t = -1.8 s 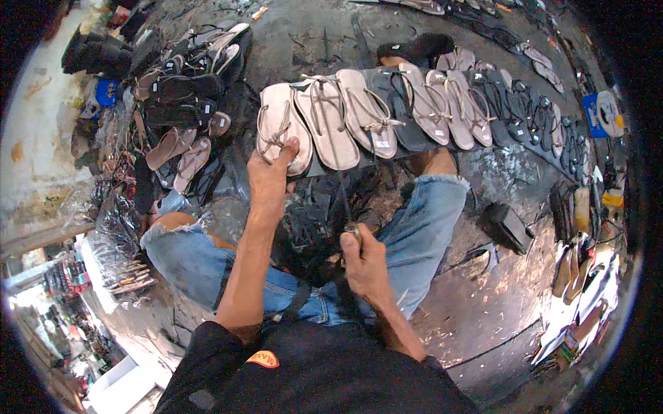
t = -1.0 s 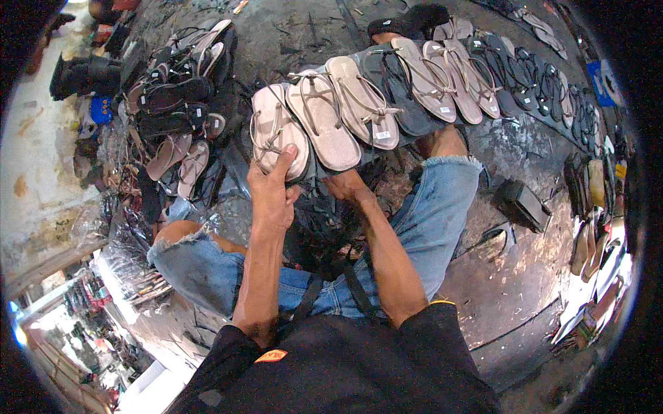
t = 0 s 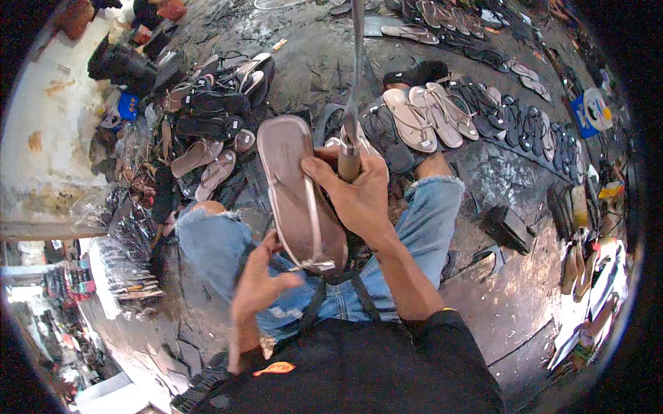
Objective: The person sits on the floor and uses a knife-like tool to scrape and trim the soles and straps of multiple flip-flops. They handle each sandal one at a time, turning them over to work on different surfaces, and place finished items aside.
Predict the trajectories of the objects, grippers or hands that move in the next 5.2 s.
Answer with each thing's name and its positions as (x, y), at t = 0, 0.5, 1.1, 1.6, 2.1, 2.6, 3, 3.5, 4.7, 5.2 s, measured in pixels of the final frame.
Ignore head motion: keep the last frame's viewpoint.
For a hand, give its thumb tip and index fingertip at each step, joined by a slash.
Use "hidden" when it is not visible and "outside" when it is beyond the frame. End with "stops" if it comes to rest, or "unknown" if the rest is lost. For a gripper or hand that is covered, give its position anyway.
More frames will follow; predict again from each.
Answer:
long knife with wooden handle: (353, 109) (318, 245) (287, 218) (405, 159) (339, 217) (340, 238) (328, 242) (308, 248) (340, 290) (291, 232)
beige flip-flop with knotted strap: (300, 195) (276, 288) (276, 277) (239, 179) (264, 206) (260, 203) (262, 209) (263, 214) (289, 291) (292, 280)
left hand: (298, 261)/(279, 216) (249, 227)/(267, 228) (285, 237)/(285, 226) (247, 182)/(254, 171) (294, 220)/(289, 202) (274, 215)/(280, 204) (292, 234)/(288, 219) (264, 233)/(274, 229) (255, 237)/(270, 234) (294, 249)/(292, 244)
right hand: (299, 168)/(308, 163) (361, 290)/(361, 285) (322, 221)/(339, 226) (399, 206)/(387, 203) (370, 254)/(378, 251) (367, 280)/(372, 280) (363, 268)/(369, 266) (339, 278)/(346, 276) (379, 327)/(378, 317) (333, 251)/(345, 251)

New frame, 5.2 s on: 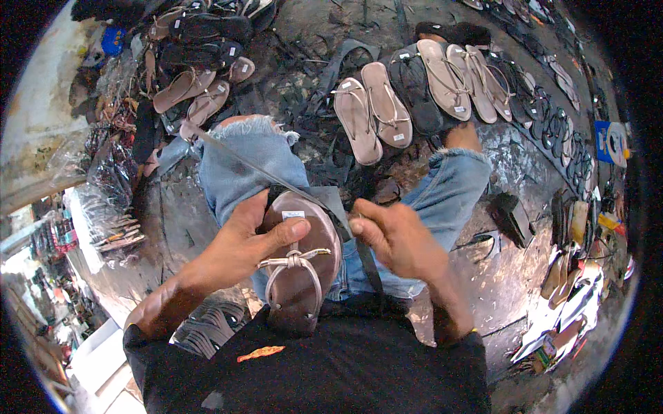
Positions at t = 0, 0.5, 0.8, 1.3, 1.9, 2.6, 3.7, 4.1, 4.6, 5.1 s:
long knife with wooden handle: (300, 194) (421, 160) (371, 216) (347, 199) (539, 218) (395, 166) (348, 139) (320, 102) (404, 80) (355, 269)
beige flip-flop with knotted strap: (300, 261) (203, 100) (257, 134) (260, 174) (163, 62) stops
beige flip-flop with knotted strap: (357, 120) (357, 120) (357, 120) (357, 120) (357, 120) (319, 93) (328, 99) (302, 133) (332, 227) (296, 286)
dark sole sheet with attached flip-flops: (500, 88) (500, 88) (500, 88) (500, 88) (500, 83) (485, 87) (490, 87) (506, 93) stops
left hand: (308, 225)/(302, 210) (240, 167)/(250, 137) (285, 182)/(295, 156) (308, 227)/(299, 205) (315, 104)/(318, 111) (324, 95)/(314, 109) (328, 100)/(331, 110) (299, 155)/(305, 158) (273, 167)/(277, 149) (276, 212)/(283, 200)
right hand: (351, 225)/(363, 223) (425, 143)/(406, 146) (386, 276)/(386, 262) (385, 244)/(393, 235) (526, 227)/(506, 219) (392, 190)/(388, 195) (344, 146)/(350, 135) (311, 119)/(314, 128) (343, 164)/(350, 140) (380, 312)/(386, 304)

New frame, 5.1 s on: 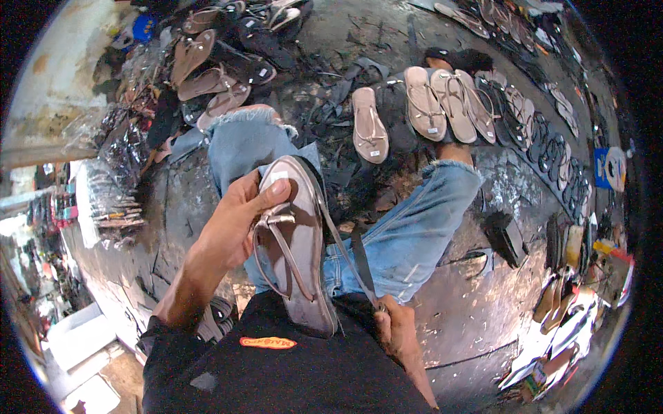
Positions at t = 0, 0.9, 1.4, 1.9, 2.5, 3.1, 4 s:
long knife with wooden handle: (350, 264) (479, 130) (371, 201) (326, 179) (320, 174) (376, 95) (311, 164)
beige flip-flop with knotted strap: (296, 245) (255, 105) (293, 142) (289, 170) (290, 174) (308, 204) (299, 241)
left hand: (287, 182)/(293, 178) (275, 117)/(283, 100) (328, 173)/(328, 154) (308, 218)/(306, 200) (303, 219)/(299, 204) (303, 155)/(297, 136) (317, 190)/(314, 179)
right hand: (370, 308)/(377, 302) (461, 172)/(435, 169) (389, 245)/(394, 245) (342, 202)/(344, 205) (346, 220)/(353, 220) (344, 163)/(350, 150) (356, 172)/(366, 181)

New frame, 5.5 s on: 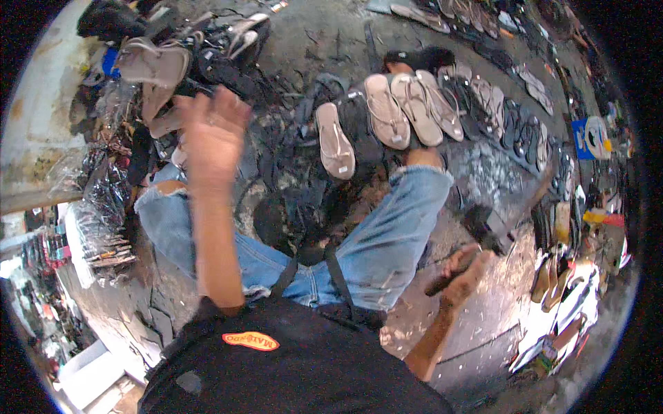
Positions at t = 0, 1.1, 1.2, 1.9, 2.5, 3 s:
long knife with wooden handle: (508, 233) (318, 160) (317, 152) (312, 161) (370, 86) (326, 262)
beige flip-flop with knotted strap: (335, 141) (309, 116) (310, 115) (315, 121) (302, 179) (250, 275)
dark sole sheet with attached flip-flops: (465, 107) (450, 122) (451, 121) (456, 118) (451, 114) (451, 114)
left hand: (216, 106)/(229, 99) (310, 135)/(297, 131) (311, 136)/(298, 130) (313, 148)/(298, 142) (290, 247)/(259, 178) (244, 207)/(266, 207)
right hand: (483, 251)/(459, 249) (321, 182)/(329, 189) (321, 176)/(329, 184) (294, 146)/(298, 140) (303, 142)/(307, 134) (354, 306)/(358, 298)

